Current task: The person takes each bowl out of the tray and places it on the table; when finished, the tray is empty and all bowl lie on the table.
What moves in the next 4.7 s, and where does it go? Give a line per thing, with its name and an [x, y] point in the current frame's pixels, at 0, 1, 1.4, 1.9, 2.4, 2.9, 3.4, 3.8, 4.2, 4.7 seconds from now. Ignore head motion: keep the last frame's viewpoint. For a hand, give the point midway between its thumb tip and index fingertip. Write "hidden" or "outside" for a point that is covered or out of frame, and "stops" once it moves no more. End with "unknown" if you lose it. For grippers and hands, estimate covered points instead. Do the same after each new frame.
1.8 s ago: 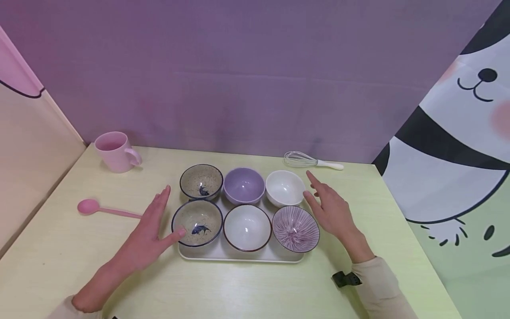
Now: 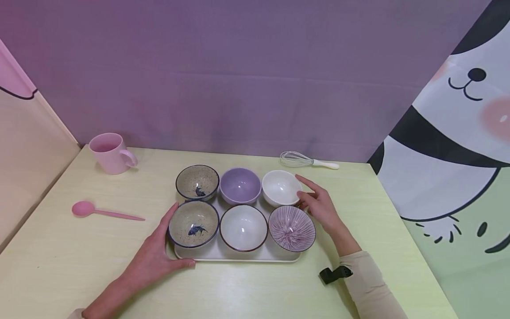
plain white bowl: [281, 189] [303, 182] [319, 184] [339, 183] [358, 183] [374, 186] [379, 187] stops
right hand: [305, 184] [327, 179] [342, 181] [363, 182] [383, 185] [397, 191] [401, 192] [403, 192] stops

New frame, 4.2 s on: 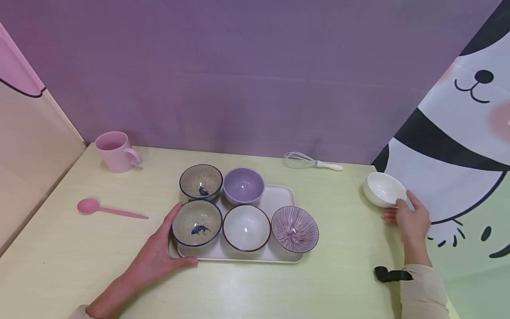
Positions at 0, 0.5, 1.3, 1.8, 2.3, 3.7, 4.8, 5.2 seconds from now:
right hand: [408, 194] [409, 191] [391, 190] [374, 194] [355, 203] [317, 222] [320, 222] [323, 221]

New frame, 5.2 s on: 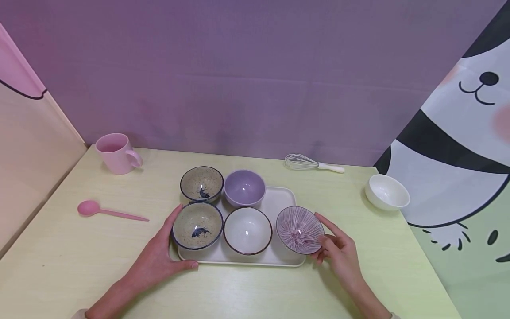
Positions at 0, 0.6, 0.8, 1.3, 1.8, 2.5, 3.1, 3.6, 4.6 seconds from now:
purple striped bowl: [300, 230] [316, 220] [324, 217] [338, 210] [347, 205] [352, 199] [352, 193] [351, 189] [352, 188]
right hand: [325, 224] [341, 217] [348, 215] [362, 212] [370, 209] [373, 205] [373, 198] [372, 195] [373, 193]

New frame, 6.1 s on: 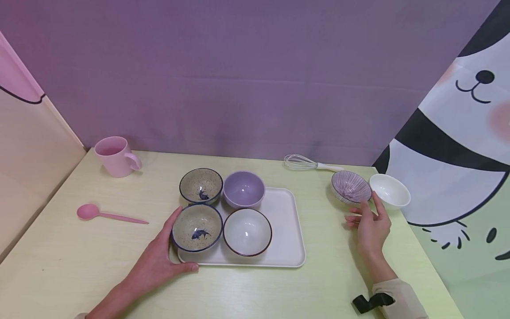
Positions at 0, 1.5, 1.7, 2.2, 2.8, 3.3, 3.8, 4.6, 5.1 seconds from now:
right hand: [374, 194] [343, 197] [337, 199] [319, 206] [293, 217] [278, 224] stops

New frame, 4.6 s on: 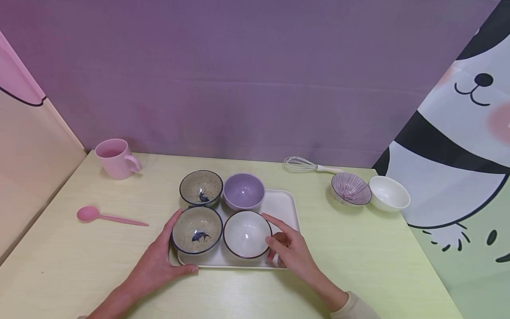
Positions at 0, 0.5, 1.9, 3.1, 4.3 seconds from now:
white bowl with brown rim: [247, 235] [249, 237] [283, 226] [319, 210] [316, 200]
right hand: [273, 225] [275, 226] [309, 219] [342, 209] [340, 200]

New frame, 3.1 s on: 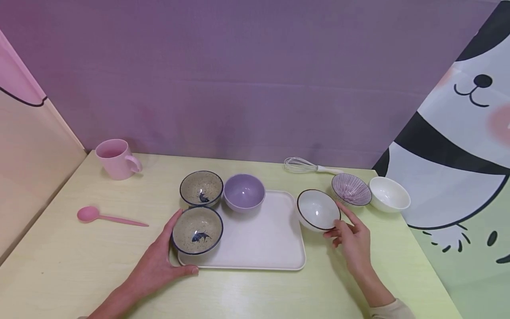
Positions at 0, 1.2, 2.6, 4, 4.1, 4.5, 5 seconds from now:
white bowl with brown rim: [319, 211] [316, 201] [312, 191] stops
right hand: [343, 209] [340, 201] [335, 192] [338, 195] [338, 195] [330, 195] [310, 196]

